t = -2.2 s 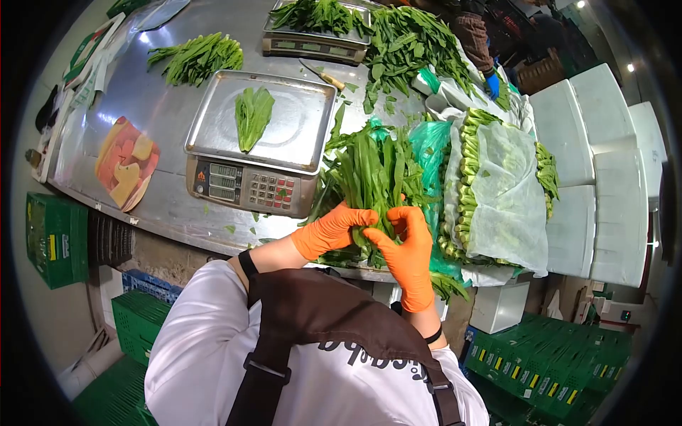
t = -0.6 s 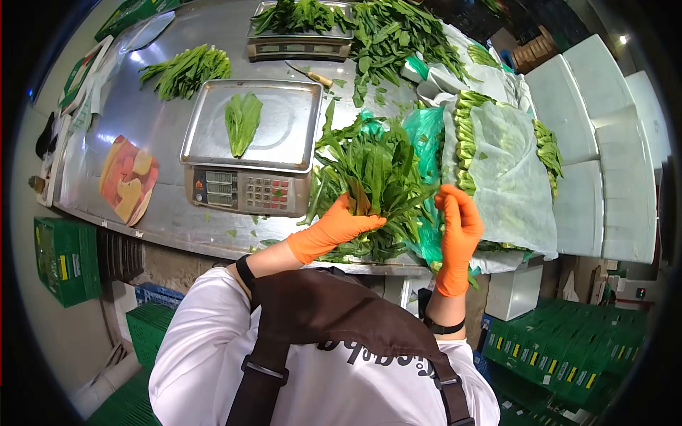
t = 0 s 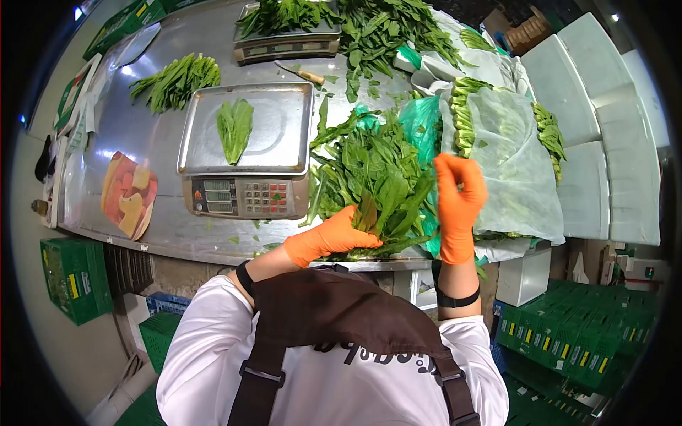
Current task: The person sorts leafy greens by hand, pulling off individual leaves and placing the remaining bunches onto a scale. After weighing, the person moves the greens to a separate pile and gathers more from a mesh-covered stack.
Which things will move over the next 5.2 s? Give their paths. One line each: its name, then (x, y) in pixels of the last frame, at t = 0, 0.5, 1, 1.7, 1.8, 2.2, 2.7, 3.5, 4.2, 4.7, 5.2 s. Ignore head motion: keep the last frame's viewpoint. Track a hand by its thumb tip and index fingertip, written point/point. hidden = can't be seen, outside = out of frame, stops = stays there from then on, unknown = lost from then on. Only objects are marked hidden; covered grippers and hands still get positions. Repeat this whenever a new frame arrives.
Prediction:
bunch of long leafy greens: (386, 202) (371, 201) (368, 196) (359, 185) (354, 183) (348, 180) (349, 180) (364, 178) (363, 175) (348, 180) (350, 178)
left hand: (381, 242)/(386, 220) (370, 237)/(387, 202) (378, 230)/(389, 201) (363, 207)/(369, 186) (361, 208)/(366, 188) (353, 202)/(361, 183) (355, 193)/(364, 181) (361, 193)/(372, 182) (357, 188)/(365, 178) (364, 198)/(367, 183) (367, 202)/(366, 186)
right hand: (439, 165)/(441, 161) (391, 200)/(398, 184) (380, 203)/(388, 194) (369, 223)/(376, 216) (369, 220)/(376, 212) (371, 212)/(373, 206) (384, 214)/(391, 210) (384, 204)/(378, 190) (388, 204)/(384, 187) (397, 200)/(383, 188) (395, 199)/(382, 184)

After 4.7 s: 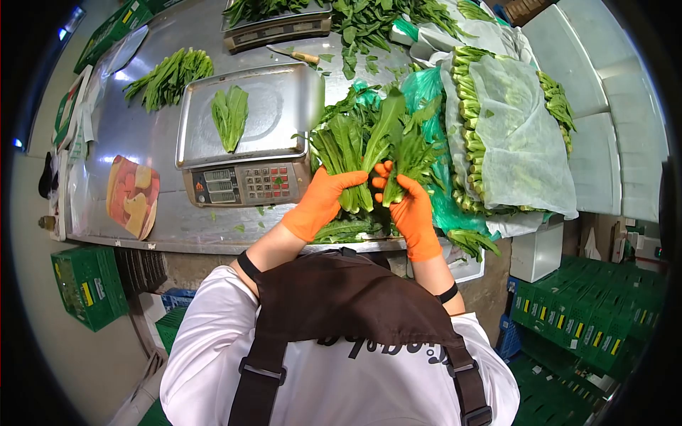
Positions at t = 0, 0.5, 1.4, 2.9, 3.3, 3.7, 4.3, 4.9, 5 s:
bunch of long leafy greens: (347, 158) (350, 155) (345, 163) (357, 164) (350, 159) (347, 169) (349, 169) (361, 184) (365, 172)
small bunch of leafy greens: (407, 158) (402, 155) (446, 148) (420, 176) (461, 164) (414, 182) (406, 186) (407, 203) (413, 203)
left hand: (366, 175)/(368, 159) (369, 179)/(367, 162) (362, 174)/(358, 161) (368, 183)/(374, 158) (366, 178)/(366, 143) (376, 194)/(377, 157) (364, 204)/(369, 140) (376, 232)/(370, 149) (382, 220)/(366, 152)
right hand: (401, 176)/(387, 164) (399, 175)/(385, 160) (444, 159)/(442, 146) (382, 196)/(391, 184) (436, 178)/(447, 167) (374, 202)/(387, 179) (367, 214)/(377, 186) (359, 231)/(366, 207) (363, 226)/(373, 202)

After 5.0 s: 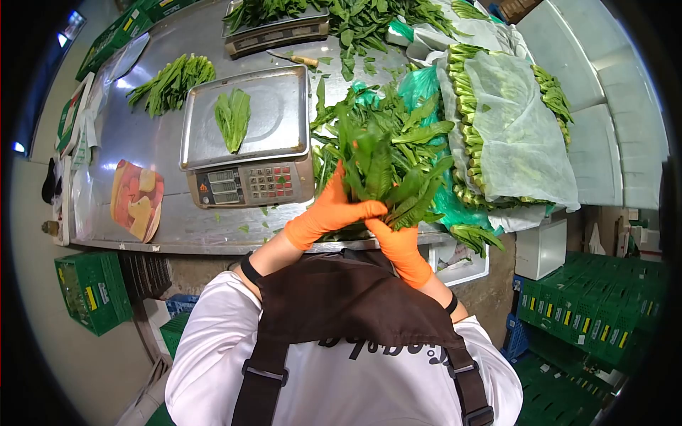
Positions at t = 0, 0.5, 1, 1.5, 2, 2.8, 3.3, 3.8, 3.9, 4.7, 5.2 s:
bunch of long leafy greens: (365, 165) (359, 165) (363, 173) (373, 173) (372, 184) (349, 177) (345, 187) (272, 161) (238, 146) (225, 120) (227, 107)
small bunch of leafy greens: (413, 195) (418, 183) (461, 169) (471, 170) (494, 159) (501, 114) (446, 136) (431, 112) (434, 106) (256, 106) (262, 110)
left hand: (383, 210)/(366, 146) (372, 186)/(380, 166) (374, 188)/(382, 170) (382, 209)/(391, 185) (359, 216)/(405, 207) (333, 203)/(381, 199) (330, 213)/(373, 201) (280, 182)/(295, 156) (249, 166)/(261, 141) (225, 128)/(208, 120) (251, 109)/(243, 105)
right hand: (365, 219)/(374, 195) (383, 198)/(393, 173) (414, 185)/(424, 166) (416, 162)/(431, 149) (446, 171)/(450, 154) (464, 117)/(466, 112) (413, 163)/(413, 142) (419, 128)/(433, 120) (408, 121)/(417, 116) (258, 137)/(258, 117) (414, 186)/(405, 166)

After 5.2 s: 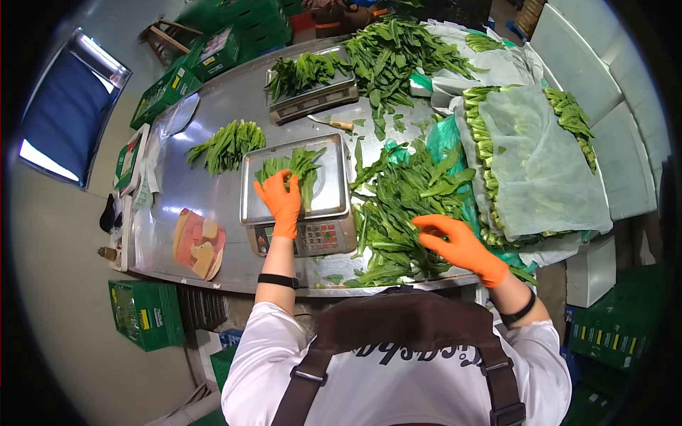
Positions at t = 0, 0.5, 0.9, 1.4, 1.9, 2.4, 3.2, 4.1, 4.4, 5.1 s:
bunch of broad leafy greens: hidden hidden hidden hidden (600, 162) (608, 169) (546, 186) (420, 221) (415, 221) (403, 224)
left hand: (296, 178)/(289, 175) (335, 195)/(327, 185) (363, 256)/(354, 245) (390, 238)/(381, 226) (411, 244)/(404, 232) (428, 236)/(422, 223) (449, 242)/(437, 231) (434, 258)/(443, 229) (435, 261)/(439, 227) (428, 263)/(431, 226)
right hand: (424, 239)/(418, 223) (588, 126)/(591, 119) (553, 93)/(564, 82) (580, 143)/(584, 143) (599, 147)/(596, 142) (614, 196)/(618, 175) (532, 239)/(549, 209) (454, 255)/(464, 236) (459, 252)/(464, 237) (465, 245)/(465, 238)

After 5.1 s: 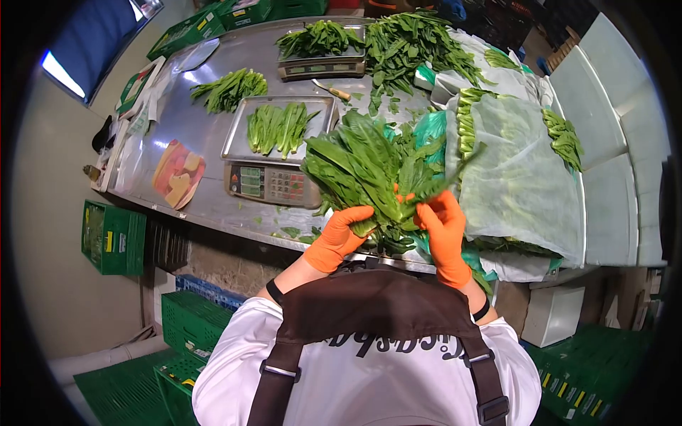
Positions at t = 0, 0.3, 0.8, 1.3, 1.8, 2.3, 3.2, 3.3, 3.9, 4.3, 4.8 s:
bunch of broad leafy greens: (360, 170) (334, 161) (344, 173) (360, 176) (352, 175) (323, 162) (387, 168) (391, 169) (438, 152) (362, 176) (354, 175)
left hand: (375, 212)/(388, 184) (353, 189)/(365, 166) (356, 206)/(369, 191) (360, 214)/(370, 211) (341, 196)/(367, 180) (315, 192)/(349, 156) (375, 191)/(375, 180) (373, 189)/(374, 180) (378, 209)/(356, 161) (342, 176)/(370, 176) (353, 181)/(363, 174)
right hand: (417, 209)/(419, 203) (430, 206)/(437, 192) (387, 208)/(391, 194) (369, 220)/(372, 208) (369, 238)/(370, 229) (410, 197)/(419, 178) (377, 208)/(396, 166) (387, 203)/(398, 167) (467, 177)/(420, 146) (398, 181)/(350, 198) (387, 200)/(392, 193)

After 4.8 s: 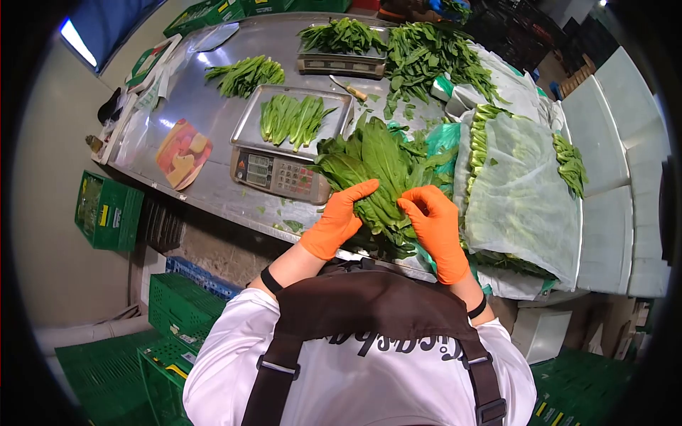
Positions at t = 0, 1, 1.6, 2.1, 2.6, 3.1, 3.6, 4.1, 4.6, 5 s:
bunch of broad leafy greens: (371, 176) (363, 182) (363, 179) (366, 178) (354, 172) (343, 170) (350, 171) (356, 173) (358, 184) (354, 186)
left hand: (370, 182)/(379, 176) (348, 181)/(363, 173) (352, 190)/(369, 174) (345, 184)/(368, 173) (336, 190)/(352, 181) (343, 185)/(359, 171) (353, 186)/(361, 173) (351, 182)/(363, 173) (356, 192)/(360, 176) (353, 198)/(355, 179)
right hand: (402, 204)/(407, 199) (408, 206)/(411, 196) (398, 204)/(399, 196) (390, 212)/(393, 203) (381, 215)/(385, 206) (414, 189)/(421, 175) (383, 205)/(387, 195) (382, 205)/(387, 196) (387, 208)/(391, 202) (379, 208)/(384, 200)

